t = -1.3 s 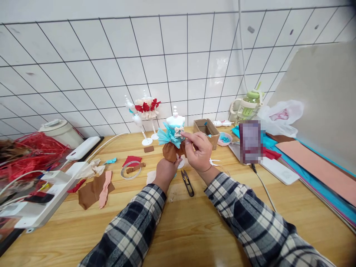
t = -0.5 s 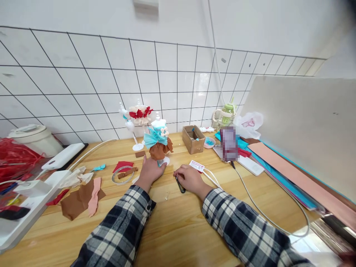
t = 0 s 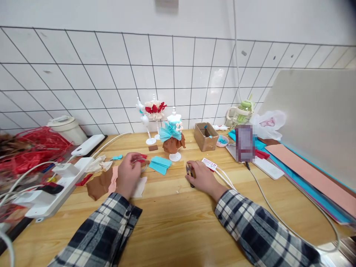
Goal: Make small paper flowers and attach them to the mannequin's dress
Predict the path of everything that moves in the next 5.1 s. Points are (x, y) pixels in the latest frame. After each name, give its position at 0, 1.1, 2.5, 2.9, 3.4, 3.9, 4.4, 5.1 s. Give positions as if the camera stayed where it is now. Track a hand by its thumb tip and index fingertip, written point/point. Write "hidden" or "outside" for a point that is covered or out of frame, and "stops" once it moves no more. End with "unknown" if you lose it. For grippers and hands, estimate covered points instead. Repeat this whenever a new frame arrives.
black thread snips: (190, 175) (182, 184) (180, 180) (184, 177) stops
cream paper square: (140, 187) (158, 176) (149, 164) (148, 166) stops
small red and white card pack: (209, 164) (209, 164) (209, 164) (214, 171) (209, 164) (210, 165) (208, 164) (203, 159)
left hand: (138, 162)/(140, 155) (161, 168)/(159, 170) (147, 165)/(145, 160) (166, 167)/(168, 158) (211, 177)/(215, 170) (214, 181)/(218, 173) (213, 179)/(216, 170) (219, 182)/(224, 174)
right hand: (188, 175)/(187, 162) (178, 192)/(177, 184) (180, 187)/(175, 179) (215, 160)/(216, 163) (211, 162)/(207, 163) (175, 214)/(172, 208) (187, 256)/(176, 237) unknown

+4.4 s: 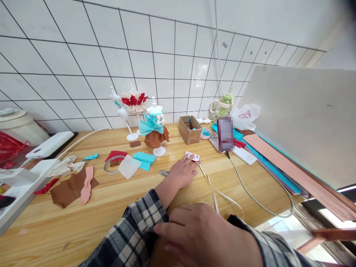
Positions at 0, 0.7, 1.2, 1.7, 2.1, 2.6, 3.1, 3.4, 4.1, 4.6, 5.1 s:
folded turquoise paper: (144, 160) (144, 160) (144, 160) (144, 160) (144, 160) (144, 160) (144, 160) (136, 150) stops
short white tape strip: hidden hidden hidden (154, 172) (156, 169) (156, 169) (161, 164) (172, 156) (164, 170) (158, 177) (158, 176)
small red and white card pack: (192, 157) (185, 153) stops

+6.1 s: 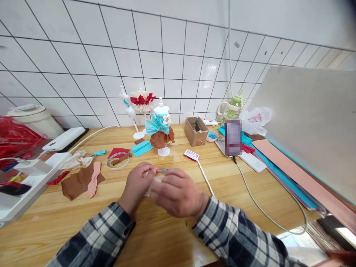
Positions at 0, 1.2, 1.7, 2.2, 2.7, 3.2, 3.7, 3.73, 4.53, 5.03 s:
short white tape strip: hidden (172, 180) (173, 181) (171, 180) hidden hidden hidden hidden hidden (154, 175)
small red and white card pack: (191, 155) (191, 155) (191, 155) (191, 155) (199, 163) (199, 163) (187, 155) stops
left hand: (158, 170)/(158, 174) (171, 187)/(173, 169) (172, 188)/(175, 171) (171, 186)/(173, 169) (201, 181)/(210, 161) (208, 179)/(213, 160) (196, 165)/(197, 149) (196, 165)/(197, 149) (156, 184)/(152, 160) (148, 176)/(154, 166)
right hand: (159, 192)/(152, 193) (199, 156)/(203, 155) (199, 156)/(201, 153) (190, 178)/(189, 171) (176, 223)/(179, 221) outside (257, 174)/(251, 172) (253, 174)/(247, 172) (230, 163)/(231, 153) (162, 189)/(157, 181)

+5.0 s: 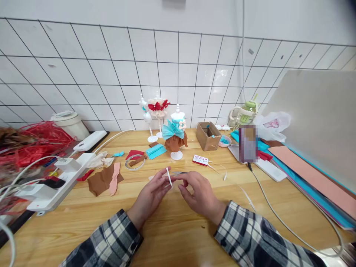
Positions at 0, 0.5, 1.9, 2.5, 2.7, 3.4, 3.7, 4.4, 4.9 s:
short white tape strip: (169, 177) (169, 174) (170, 172) (174, 172) (177, 172) (182, 182) (184, 186) (180, 185) (177, 183)
left hand: (164, 177)/(169, 169) (170, 181)/(168, 166) (173, 179)/(169, 162) (176, 188)/(172, 164) (179, 190)/(176, 166) (172, 176)/(172, 181) (182, 189)/(186, 188) (179, 187)/(181, 188) (178, 185)/(183, 188)
right hand: (178, 191)/(173, 183) (259, 145)/(259, 143) (270, 147)/(270, 140) (183, 182)/(178, 176) (184, 182)/(180, 180) (192, 175)/(193, 177) (185, 183)/(184, 184) (183, 187)/(177, 185) (184, 190)/(175, 182)

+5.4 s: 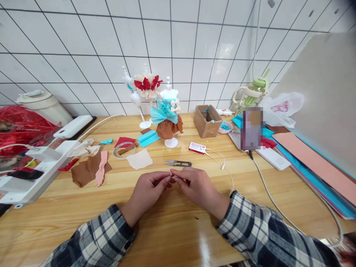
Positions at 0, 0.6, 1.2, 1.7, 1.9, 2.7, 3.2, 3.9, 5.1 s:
short white tape strip: (171, 174) (172, 177) (174, 175) (163, 167) (164, 166) (167, 171) (169, 174) hidden hidden
left hand: (171, 178)/(176, 178) (173, 181)/(177, 183) (167, 185)/(172, 188) (158, 178)/(163, 178) (160, 176)/(165, 176) (166, 185)/(173, 185) (165, 184)/(172, 186) (170, 181)/(176, 181) (184, 182)/(186, 175)
right hand: (177, 179)/(168, 172) (176, 179)/(175, 178) (186, 167)/(186, 169) (204, 155)/(205, 159) (231, 156)/(231, 158) (218, 117)/(217, 118) (178, 171)/(170, 163) (180, 166)/(180, 169) (197, 165)/(188, 161)

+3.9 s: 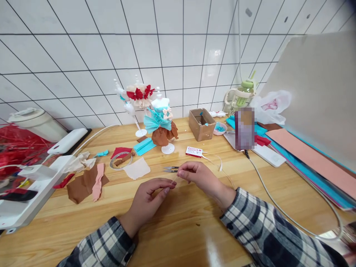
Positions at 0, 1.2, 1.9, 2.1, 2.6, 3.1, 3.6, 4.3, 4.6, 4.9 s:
cream paper square: (137, 168) (137, 168) (137, 168) (137, 168) (137, 168) (137, 168) (155, 174) (171, 182) stops
left hand: (168, 188)/(175, 188) (183, 188)/(185, 180) (176, 183)/(185, 171) (180, 183)/(186, 171) (184, 182)/(185, 171) (179, 179)/(182, 167) (154, 186)/(155, 177) (168, 195)/(166, 198) (165, 195)/(163, 197) (172, 195)/(173, 195)
right hand: (177, 173)/(177, 175) (195, 169)/(186, 166) (197, 175)/(186, 168) (195, 174)/(186, 168) (194, 169)/(188, 167) (190, 176)/(188, 176) (187, 177)/(185, 178) (180, 192)/(177, 189) (179, 192)/(178, 193) (179, 192)/(178, 193)

